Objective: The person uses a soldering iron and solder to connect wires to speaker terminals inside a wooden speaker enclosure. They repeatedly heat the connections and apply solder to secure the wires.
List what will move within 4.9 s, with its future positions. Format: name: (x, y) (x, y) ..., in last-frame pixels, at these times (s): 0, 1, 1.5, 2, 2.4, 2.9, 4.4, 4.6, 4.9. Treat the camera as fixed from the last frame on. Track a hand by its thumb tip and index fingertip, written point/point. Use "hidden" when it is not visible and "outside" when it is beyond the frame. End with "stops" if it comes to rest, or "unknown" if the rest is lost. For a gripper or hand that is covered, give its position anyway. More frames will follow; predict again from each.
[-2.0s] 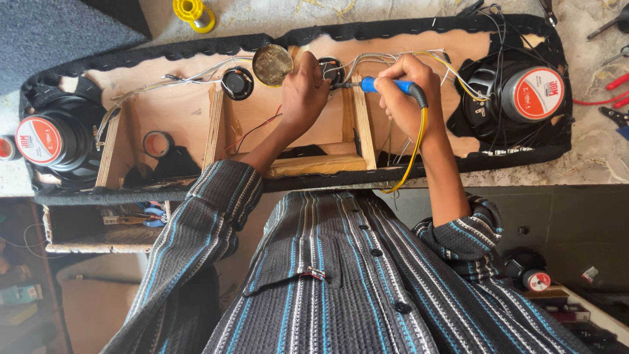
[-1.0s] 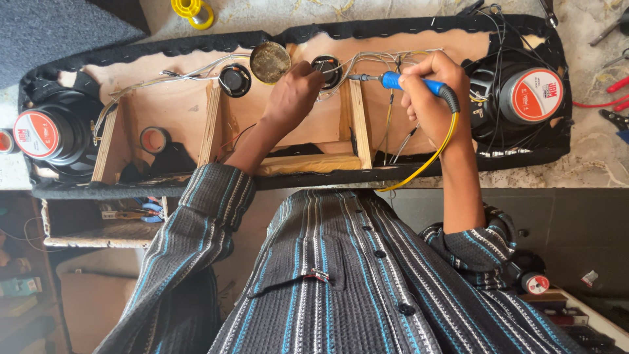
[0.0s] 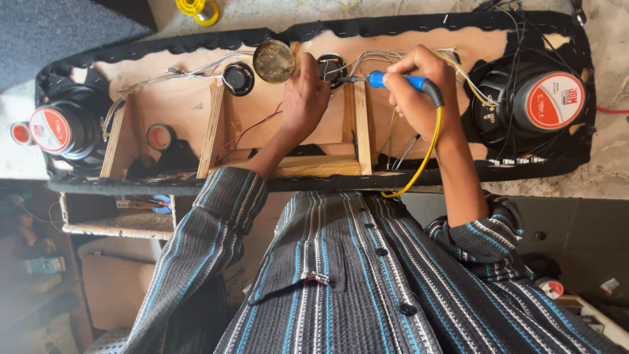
blue soldering iron with yellow cord: (387, 81) (381, 86) (380, 85) (379, 86) (378, 85) (374, 85) (428, 74) (429, 75) (408, 80)
left hand: (323, 81)/(314, 63) (330, 83)/(318, 66) (327, 82)/(319, 72) (327, 82)/(318, 75) (330, 82)/(316, 77) (330, 82)/(314, 76) (318, 92)/(319, 86) (312, 86)/(312, 84) (310, 77)/(310, 73)
right hand: (389, 77)/(394, 76) (383, 81)/(388, 80) (381, 81)/(386, 80) (381, 81)/(386, 80) (381, 81)/(387, 80) (375, 81)/(384, 78) (445, 74)/(448, 78) (443, 75)/(448, 78) (421, 81)/(425, 78)

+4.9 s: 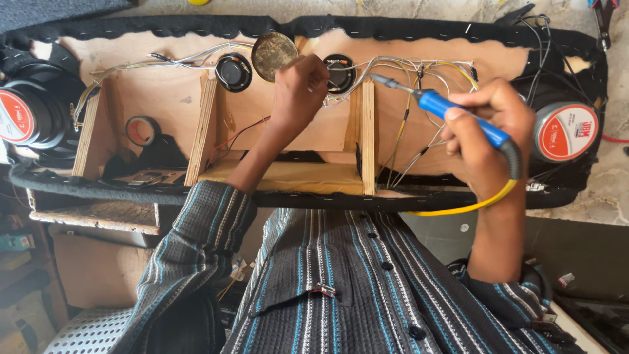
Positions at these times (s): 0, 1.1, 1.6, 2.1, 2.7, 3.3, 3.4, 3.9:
blue soldering iron with yellow cord: (439, 106) (400, 97) (396, 93) (396, 92) (395, 91) (394, 90) (396, 89) (493, 22)
left hand: (321, 79)/(322, 74) (326, 70)/(322, 43) (327, 73)/(324, 43) (331, 76)/(323, 35) (330, 77)/(325, 37) (329, 76)/(325, 38) (329, 76)/(324, 38) (326, 74)/(323, 33)
right hand: (454, 110)/(458, 106) (406, 93)/(409, 93) (400, 87)/(404, 89) (402, 86)/(405, 87) (401, 86)/(404, 87) (400, 84)/(402, 86) (400, 83)/(403, 84) (519, 24)/(518, 27)

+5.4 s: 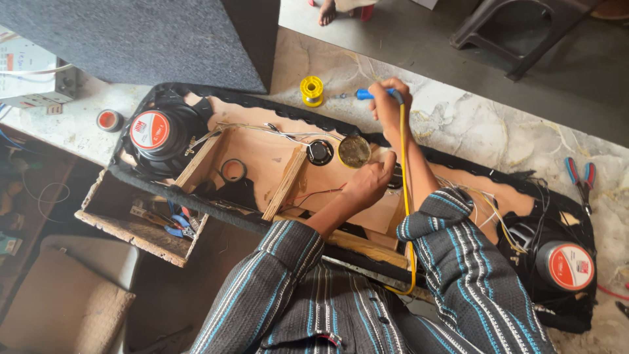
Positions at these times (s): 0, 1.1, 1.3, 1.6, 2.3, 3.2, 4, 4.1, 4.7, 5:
blue soldering iron with yellow cord: (371, 94) (442, 194) (439, 192) (438, 191) (437, 189) (469, 208) (475, 222) (484, 227) (515, 258) (521, 266)
left hand: (380, 177)/(387, 156) (382, 171)/(386, 148) (382, 171)/(387, 147) (383, 171)/(388, 145) (383, 171)/(386, 144) (383, 171)/(386, 144) (382, 169)/(386, 148) (382, 167)/(386, 150) (384, 168)/(388, 143) (382, 168)/(389, 142)
right hand: (374, 85)/(377, 93) (449, 191)/(449, 193) (446, 189)/(446, 191) (445, 188)/(445, 190) (443, 184)/(444, 186) (480, 208)/(479, 208) (490, 223)/(490, 225) (501, 230)/(500, 232) (538, 266)/(534, 264) (543, 277)/(539, 273)

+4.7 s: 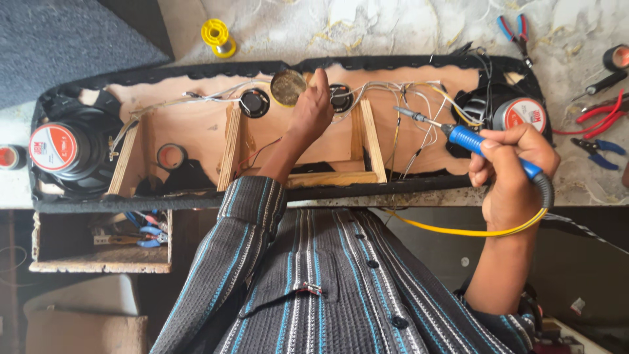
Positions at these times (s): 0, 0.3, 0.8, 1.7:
blue soldering iron with yellow cord: (469, 141) (475, 147) (480, 153) (510, 163)
left hand: (326, 102)/(319, 73) (325, 102)/(320, 72) (326, 102)/(322, 71) (329, 92)/(333, 89)
right hand: (492, 140)/(487, 139) (499, 149)/(494, 147) (505, 156)/(500, 153) (538, 172)/(529, 172)

